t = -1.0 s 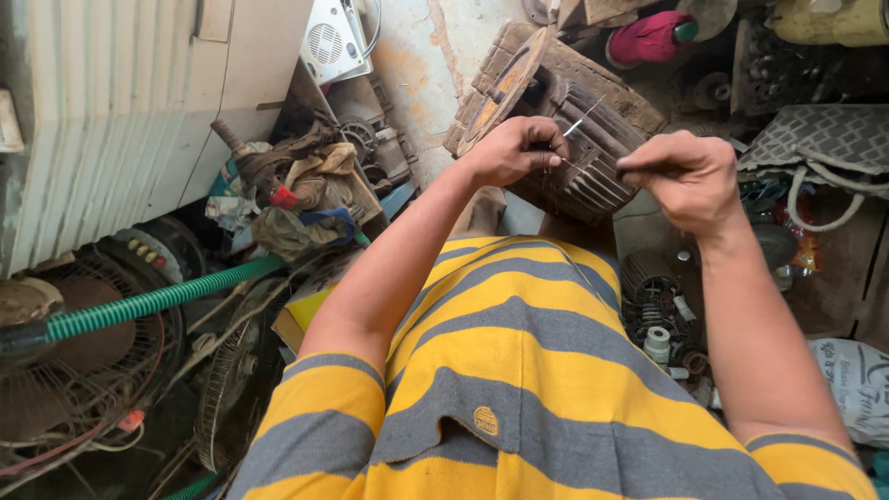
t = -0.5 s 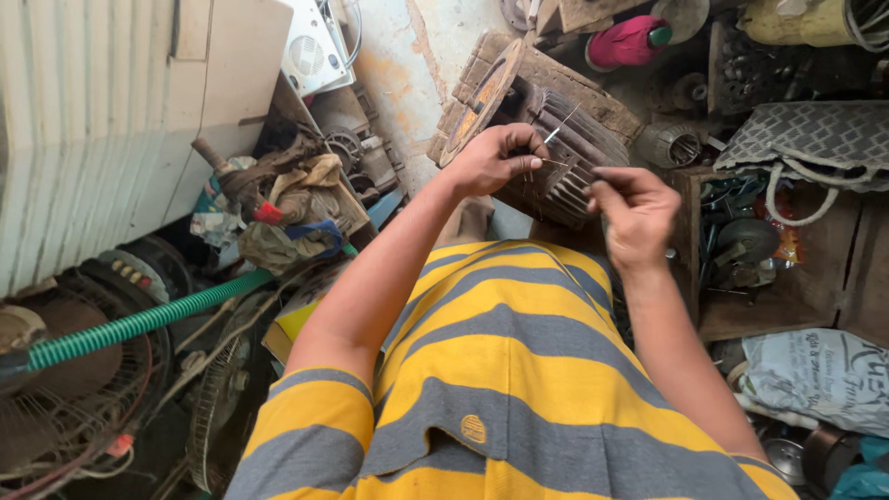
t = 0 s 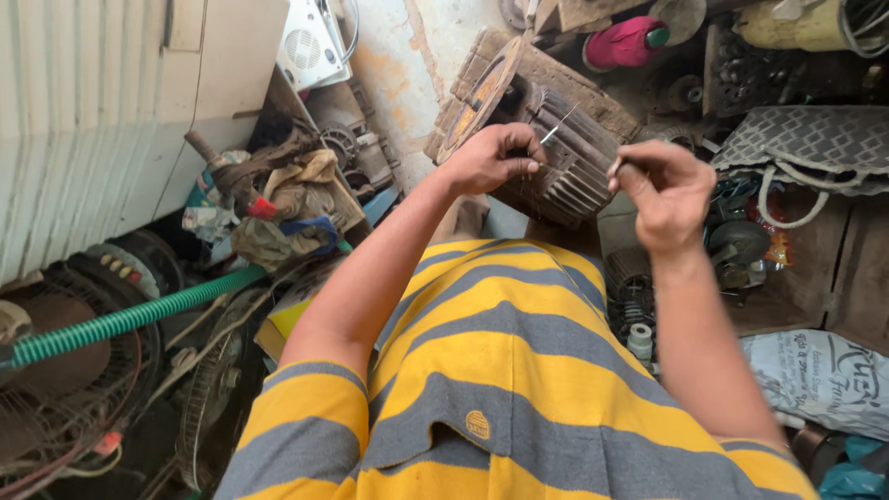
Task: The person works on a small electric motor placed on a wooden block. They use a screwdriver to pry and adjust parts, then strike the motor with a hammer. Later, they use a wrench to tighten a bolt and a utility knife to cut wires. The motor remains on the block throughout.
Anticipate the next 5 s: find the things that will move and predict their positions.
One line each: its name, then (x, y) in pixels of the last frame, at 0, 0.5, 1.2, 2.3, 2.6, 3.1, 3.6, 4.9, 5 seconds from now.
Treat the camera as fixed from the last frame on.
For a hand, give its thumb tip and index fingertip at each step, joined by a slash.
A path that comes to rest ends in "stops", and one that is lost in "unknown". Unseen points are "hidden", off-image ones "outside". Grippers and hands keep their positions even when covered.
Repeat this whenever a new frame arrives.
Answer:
yellow and blue utility knife: hidden (629, 143) (558, 181) (555, 250) (564, 249) (552, 250) (560, 235) (603, 175) (596, 166)
thin white-sleeved motor lead wires: (542, 156) (538, 156) (538, 150) (553, 164) (558, 166) (555, 165) (513, 157) (517, 167) (517, 170)
left hand: (537, 170)/(537, 164) (536, 174)/(537, 158) (536, 179)/(531, 162) (548, 172)/(555, 165) (554, 172)/(553, 167) (548, 172)/(552, 165) (478, 131)/(476, 136) (499, 167)/(499, 139) (504, 160)/(504, 135)
right hand: (614, 178)/(620, 160) (557, 172)/(543, 154) (533, 174)/(550, 157) (565, 185)/(563, 180) (603, 178)/(597, 174) (575, 174)/(575, 183) (576, 173)/(584, 152) (531, 154)/(537, 128) (515, 160)/(522, 128)

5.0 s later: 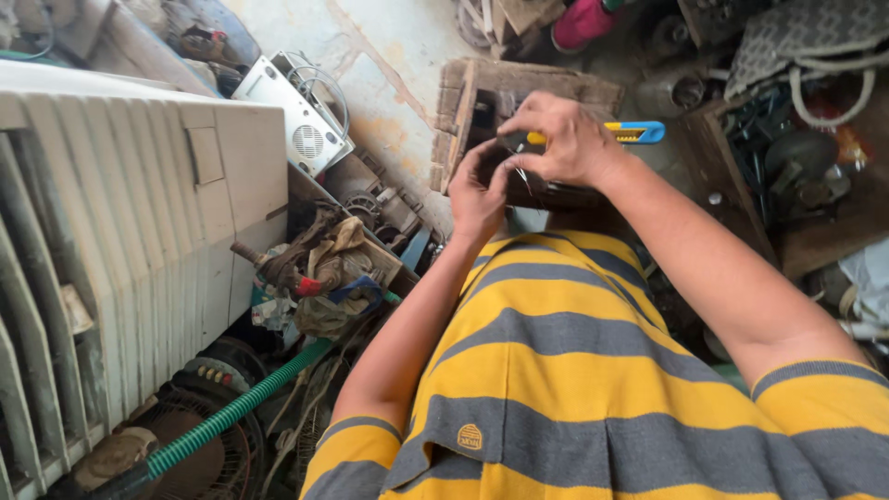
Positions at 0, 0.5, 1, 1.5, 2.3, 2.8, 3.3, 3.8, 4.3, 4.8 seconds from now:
yellow and blue utility knife: (592, 135) (609, 154) (627, 173) (643, 191) (611, 167) (623, 133) (620, 120) (617, 104) (596, 140) (598, 161)
thin white-sleeved motor lead wires: (520, 168) (525, 148) (524, 150) (518, 162) (532, 141) (519, 137) (519, 137) (530, 142) (533, 147) (532, 150)
left hand: (505, 164)/(497, 142) (522, 153)/(521, 141) (522, 137)/(522, 127) (505, 196)/(521, 171) (523, 157)/(527, 137) (520, 144)/(520, 135) (515, 145)/(518, 138) (527, 153)/(529, 142) (529, 158)/(534, 146) (527, 158)/(528, 149)
right hand: (511, 159)/(507, 129) (554, 142)/(547, 131) (589, 117)/(578, 106) (573, 187)/(567, 175) (545, 154)/(541, 141) (550, 149)/(540, 128) (552, 151)/(542, 138) (550, 146)/(534, 134) (564, 161)/(560, 136) (566, 162)/(578, 139)

